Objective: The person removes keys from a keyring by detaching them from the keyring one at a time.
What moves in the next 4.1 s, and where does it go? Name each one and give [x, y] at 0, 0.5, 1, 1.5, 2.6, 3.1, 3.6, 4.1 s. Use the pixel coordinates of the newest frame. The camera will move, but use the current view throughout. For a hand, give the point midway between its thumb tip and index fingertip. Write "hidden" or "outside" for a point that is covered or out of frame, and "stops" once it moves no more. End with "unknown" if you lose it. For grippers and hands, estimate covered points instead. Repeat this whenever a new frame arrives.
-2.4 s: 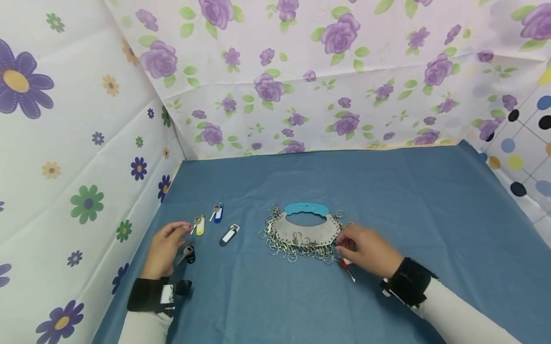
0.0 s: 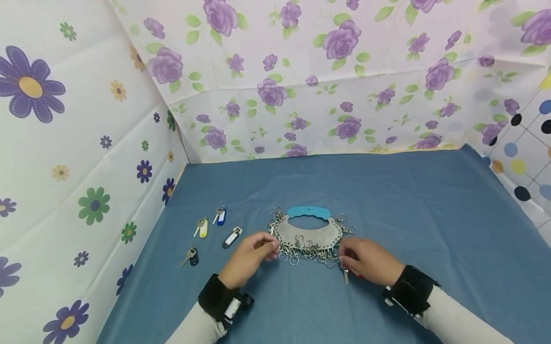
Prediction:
key with red tag: [351, 272] [345, 262] [337, 254] [328, 254] [310, 257] stops
left hand: [275, 242] [300, 249] [314, 247] [314, 238] stops
right hand: [336, 258] [329, 245] [322, 237] [314, 238] [319, 241] stops

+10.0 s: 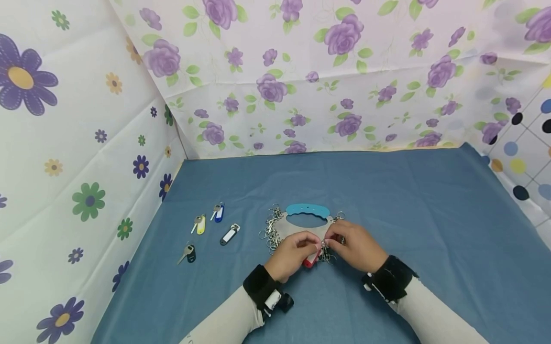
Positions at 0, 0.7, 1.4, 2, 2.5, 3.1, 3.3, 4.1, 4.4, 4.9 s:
key with red tag: [312, 259] [311, 260] [311, 260] [312, 261] [312, 262] [312, 263] [311, 264] [308, 260] [297, 255] [272, 254]
left hand: [317, 243] [317, 243] [316, 242] [318, 245] [319, 247] [319, 248] [319, 249] [314, 244] [302, 237] [275, 236]

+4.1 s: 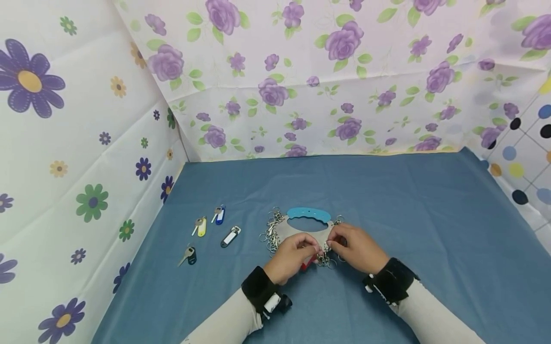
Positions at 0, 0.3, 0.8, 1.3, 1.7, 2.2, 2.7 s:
key with red tag: [308, 262] [297, 257] [272, 256] [245, 261] [230, 268] [224, 272] [219, 276]
left hand: [315, 246] [302, 240] [276, 238] [249, 244] [232, 256] [227, 263] [225, 260]

